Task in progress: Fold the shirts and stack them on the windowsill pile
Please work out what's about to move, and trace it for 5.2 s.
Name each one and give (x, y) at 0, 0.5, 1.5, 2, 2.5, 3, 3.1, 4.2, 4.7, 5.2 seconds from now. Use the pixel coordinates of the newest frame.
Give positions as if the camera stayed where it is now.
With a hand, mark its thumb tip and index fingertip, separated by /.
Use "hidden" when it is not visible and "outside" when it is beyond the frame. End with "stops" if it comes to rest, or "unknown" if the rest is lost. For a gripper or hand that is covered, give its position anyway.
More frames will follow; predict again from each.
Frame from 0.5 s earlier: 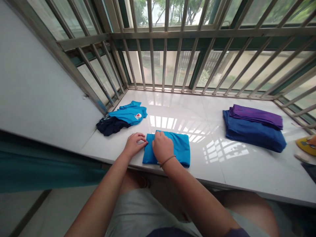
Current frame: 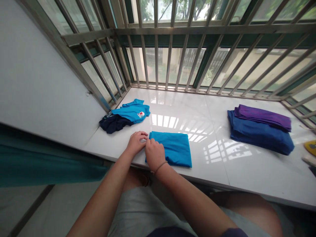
turquoise shirt with white print: (170, 149) (170, 147) (169, 148) (168, 148) (168, 149) (167, 149) (167, 149) (213, 127) (256, 111) (265, 117)
left hand: (146, 141)/(148, 141) (146, 138)/(145, 141) (146, 138)/(148, 141) (149, 139)/(147, 142) (149, 138)/(144, 142) (150, 140)/(144, 146) (149, 140)/(144, 146) (146, 136)/(145, 139) stops
right hand: (149, 145)/(148, 144) (150, 153)/(152, 152) (144, 154)/(147, 149) (148, 163)/(146, 162) (151, 166)/(154, 168) (182, 153)/(187, 153) (181, 152)/(185, 152) (225, 117)/(226, 117) (278, 102)/(270, 105) unknown

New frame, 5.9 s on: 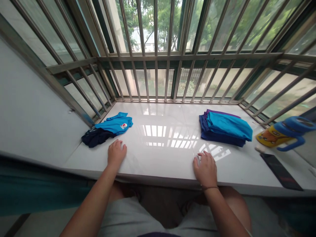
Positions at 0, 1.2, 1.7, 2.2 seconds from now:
turquoise shirt with round red-and-white badge: (116, 124) (116, 124) (119, 122) (169, 165)
left hand: (124, 145)/(123, 142) (122, 137)/(119, 133) (124, 128)/(126, 127) (160, 182)/(164, 175)

